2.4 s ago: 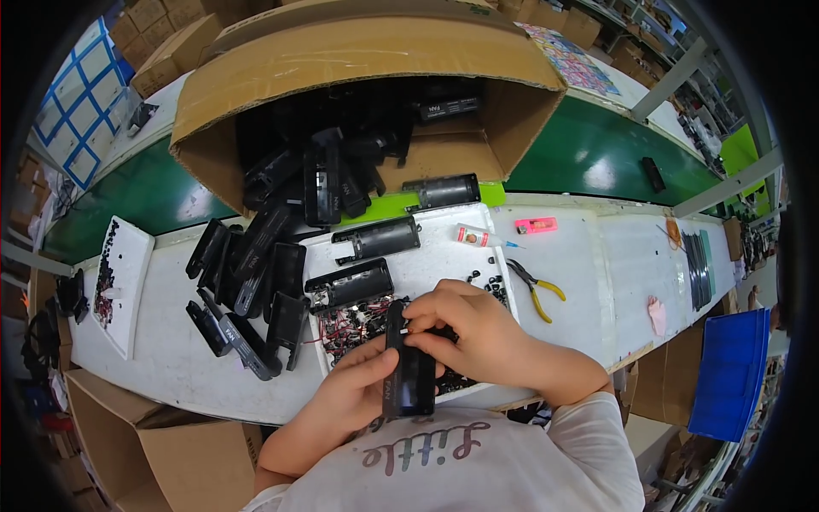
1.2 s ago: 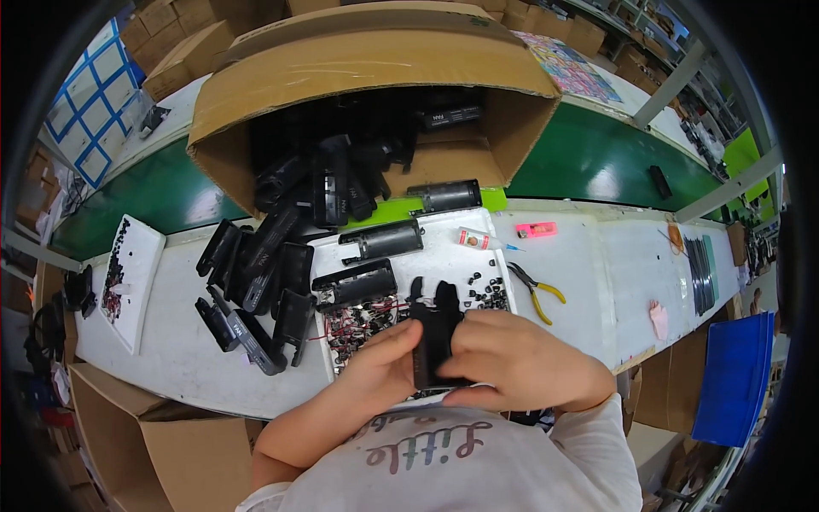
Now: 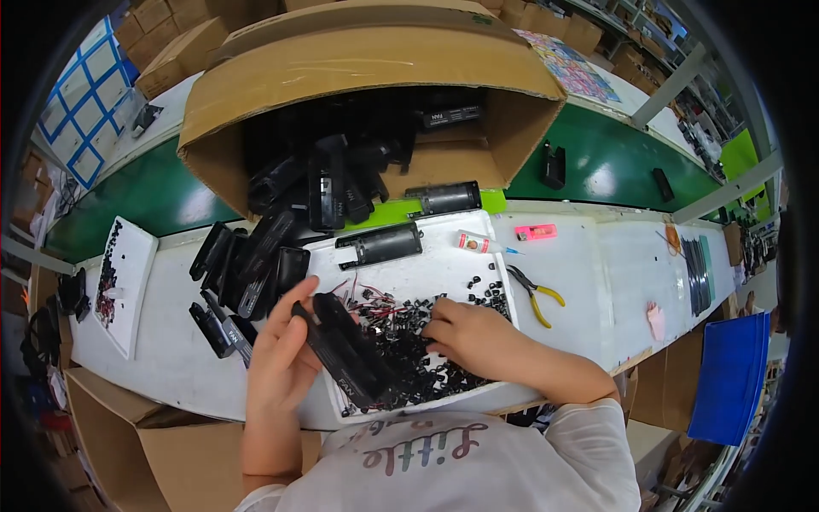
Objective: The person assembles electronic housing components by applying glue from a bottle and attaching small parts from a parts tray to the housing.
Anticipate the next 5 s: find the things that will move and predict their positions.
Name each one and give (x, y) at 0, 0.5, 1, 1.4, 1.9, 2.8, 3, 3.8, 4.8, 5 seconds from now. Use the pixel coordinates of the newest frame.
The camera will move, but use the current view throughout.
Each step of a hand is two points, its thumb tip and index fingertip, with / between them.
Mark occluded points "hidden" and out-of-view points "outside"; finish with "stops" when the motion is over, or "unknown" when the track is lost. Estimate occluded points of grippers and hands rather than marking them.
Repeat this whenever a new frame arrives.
black plastic housing: (343, 348) (332, 355) (355, 362) (401, 368) (412, 369) (413, 364) (420, 360) (409, 375) (415, 381) (417, 383)
glue bottle with blue nozzle: (476, 243) (476, 243) (476, 243) (476, 243) (476, 243) (476, 243) (476, 243) (523, 318) (496, 360) (498, 361)
small black plastic cap: hidden hidden hidden (400, 311) (414, 320) (416, 338) hidden hidden hidden hidden
left hand: (292, 323)/(310, 279) (287, 313)/(330, 301) (306, 322)/(350, 317) (367, 340)/(400, 318) (400, 384)/(397, 324) (431, 402)/(406, 338) (431, 388)/(404, 311) (399, 380)/(405, 321) unknown
right hand: (436, 360)/(425, 331) (477, 397)/(448, 368) (436, 318)/(431, 307) (417, 322)/(408, 312) (425, 327)/(427, 317) (422, 354)/(432, 338) (428, 328)/(435, 319) (477, 347)/(489, 314) (451, 377)/(452, 348) (452, 379)/(453, 350)

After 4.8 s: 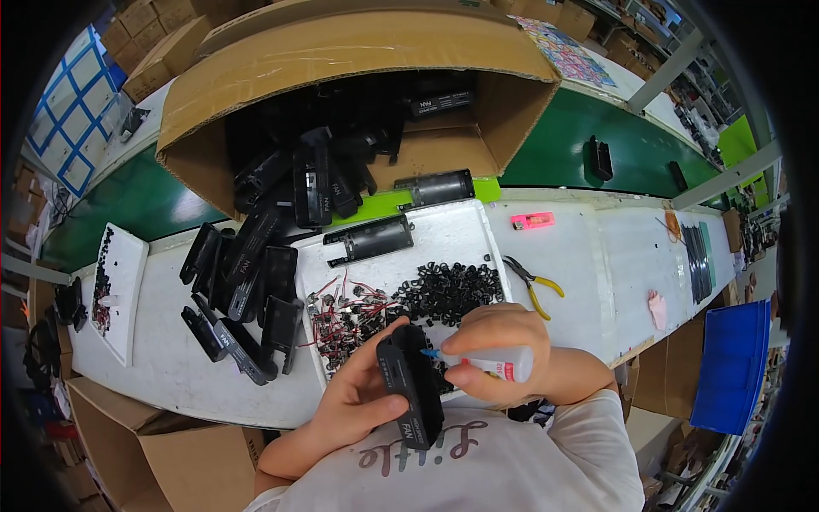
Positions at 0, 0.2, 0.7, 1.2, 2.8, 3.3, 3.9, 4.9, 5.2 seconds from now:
black plastic housing: (411, 383) (412, 384) (377, 359) (353, 350) (370, 368) (389, 390) (381, 352) (374, 358) (375, 360)
glue bottle with blue nozzle: (494, 364) (496, 365) (495, 240) (474, 257) (474, 257) (474, 257) (474, 257) (500, 380) (494, 387)
right hand: (447, 378)/(448, 348) (448, 380)/(449, 350) (488, 246)/(500, 228) (457, 315)/(453, 295) (429, 360)/(424, 350) (429, 357)/(429, 346) (439, 327)/(446, 312) (453, 396)/(458, 368) (447, 404)/(453, 377)

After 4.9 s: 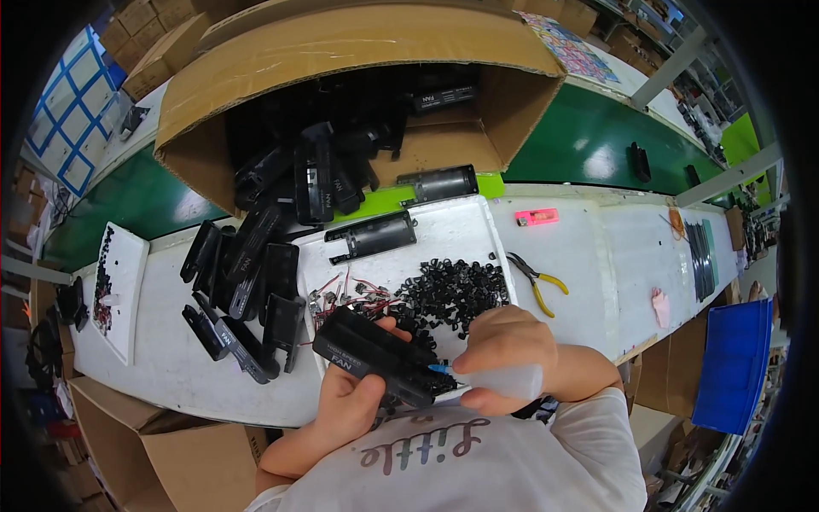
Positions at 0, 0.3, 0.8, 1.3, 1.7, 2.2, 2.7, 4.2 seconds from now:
black plastic housing: (376, 357) (376, 360) (378, 362) (308, 347) (280, 346) (296, 349) (339, 347) (379, 340)
glue bottle with blue nozzle: (503, 380) (498, 387) (503, 390) (500, 246) (457, 212) stops
left hand: (375, 382)/(385, 319) (376, 390)/(385, 321) (381, 392)/(388, 322) (334, 394)/(297, 306) (278, 349)/(281, 314) (291, 344)/(288, 299) (329, 340)/(345, 305) (368, 337)/(377, 303)
right hand: (456, 396)/(460, 368) (450, 403)/(456, 376) (454, 400)/(463, 374) (517, 248)/(505, 226) (399, 310)/(404, 299) (367, 295)/(371, 283) (396, 322)/(386, 311) (405, 320)/(400, 314)

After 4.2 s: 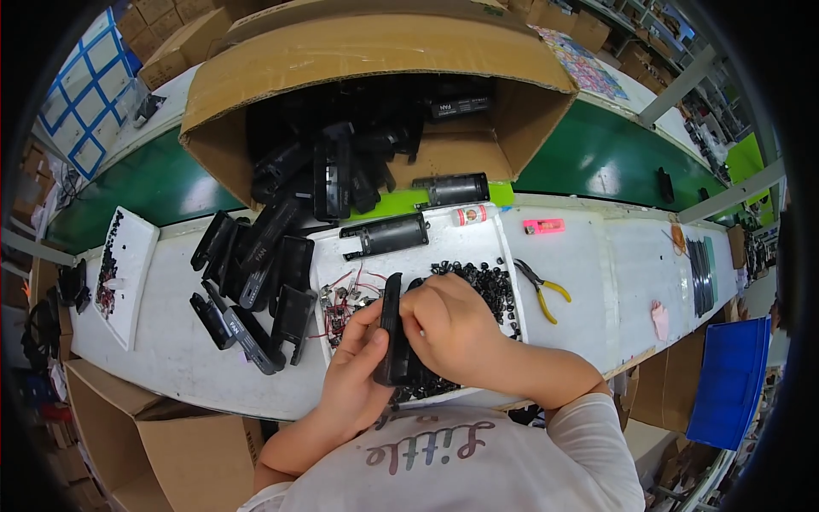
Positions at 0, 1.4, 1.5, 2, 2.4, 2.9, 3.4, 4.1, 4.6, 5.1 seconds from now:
black plastic housing: (395, 330) (570, 167) stops
black plastic housing: (271, 229) (233, 227) (238, 261) (355, 320) (379, 326) (385, 331) (404, 334) (427, 359) (405, 348) (409, 355)
glue bottle with blue nozzle: (472, 215) (472, 215) (472, 215) (472, 215) (472, 215) (472, 215) (472, 215) (472, 215) (470, 215) (524, 269)
small black plastic cap: hidden hidden hidden hidden (424, 305) (427, 306) (432, 326) hidden hidden hidden
left hand: (379, 332)/(388, 300) (238, 251)/(229, 240) (241, 273)/(219, 239) (388, 344)/(383, 295) (415, 342)/(413, 299) (427, 348)/(418, 300) (373, 342)/(392, 290) (441, 386)/(413, 325) (403, 355)/(397, 306) (401, 366)/(399, 311)
right hand: (415, 317)/(412, 309) (542, 216)/(542, 208) (498, 295)/(499, 274) (456, 298)/(458, 291) (434, 313)/(437, 307) (441, 310)/(436, 299) (436, 340)/(441, 325) (434, 340)/(445, 324) (487, 225)/(478, 210) (481, 270)/(489, 252)

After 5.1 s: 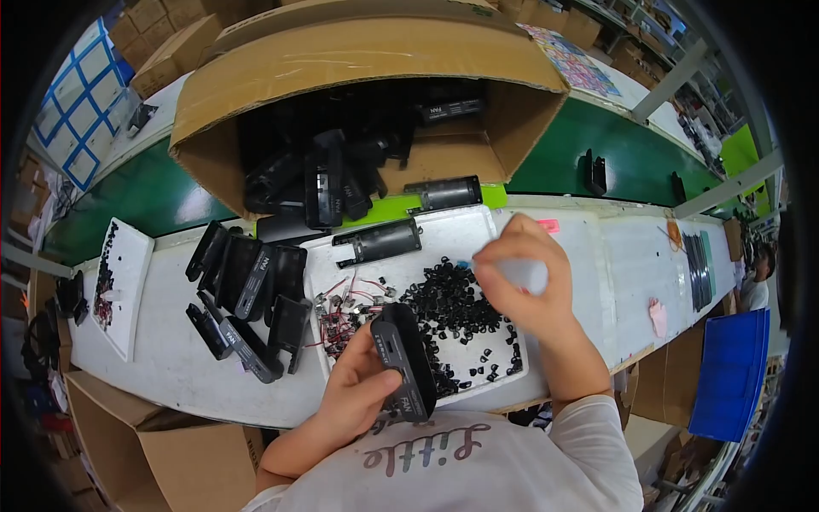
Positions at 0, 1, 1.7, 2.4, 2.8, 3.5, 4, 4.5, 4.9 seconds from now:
black plastic housing: (404, 362) (411, 368) (349, 352) (375, 347) (365, 353) (385, 383) (407, 393) (377, 350) (380, 359)
glue bottle with blue nozzle: (518, 274) (498, 350) (489, 295) (482, 257) (482, 257) (482, 257) (482, 257) (480, 256) (525, 356)
left hand: (397, 373)/(394, 318) (404, 384)/(405, 323) (316, 353)/(336, 297) (368, 359)/(396, 319) (347, 366)/(388, 321) (418, 409)/(396, 335) (437, 400)/(422, 352) (378, 366)/(390, 320) (390, 389)/(391, 326)
right hand: (475, 275)/(483, 256) (452, 358)/(460, 336) (449, 303)/(445, 286) (425, 335)/(423, 326) (431, 336)/(427, 326) (434, 359)/(429, 350) (431, 346)/(445, 333) (494, 267)/(493, 246) (476, 369)/(496, 343)

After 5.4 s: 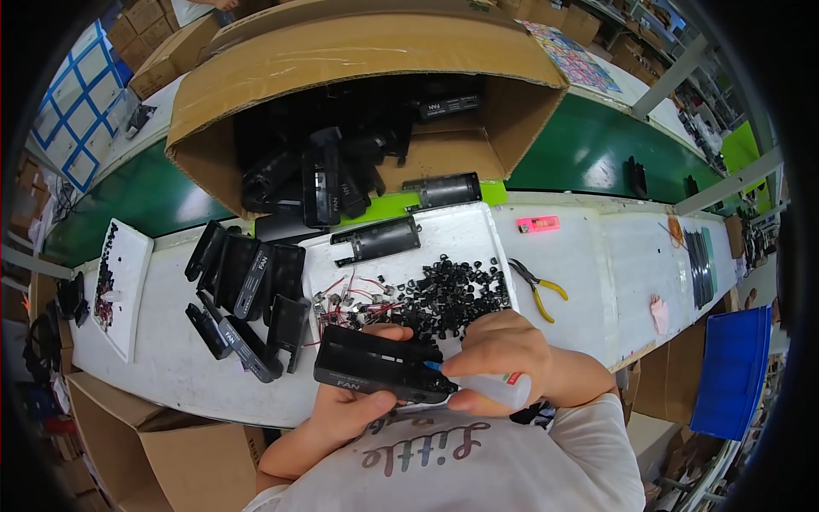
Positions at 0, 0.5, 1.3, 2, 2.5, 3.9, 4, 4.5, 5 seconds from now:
black plastic housing: (381, 365) (350, 338) (316, 324) (335, 326) (356, 336) (403, 349) (404, 349) (407, 338) (488, 322)
glue bottle with blue nozzle: (494, 385) (492, 259) (484, 265) stops
small connector with red wires: hidden hidden hidden hidden (389, 317) (427, 322) (428, 322) (417, 312) hidden
left hand: (393, 398)/(394, 330) (374, 386)/(339, 301) (286, 336)/(282, 292) (309, 335)/(312, 287) (320, 347)/(348, 293) (382, 351)/(400, 319) (383, 351)/(401, 320) (382, 333)/(403, 309) (447, 349)/(449, 290)
right hand: (446, 399)/(452, 373) (522, 260)/(502, 242) (390, 293)/(399, 283) (385, 299)/(385, 287) (403, 339)/(398, 329) (421, 327)/(422, 316) (421, 326)/(422, 315) (428, 317)/(416, 297) (501, 376)/(510, 366)

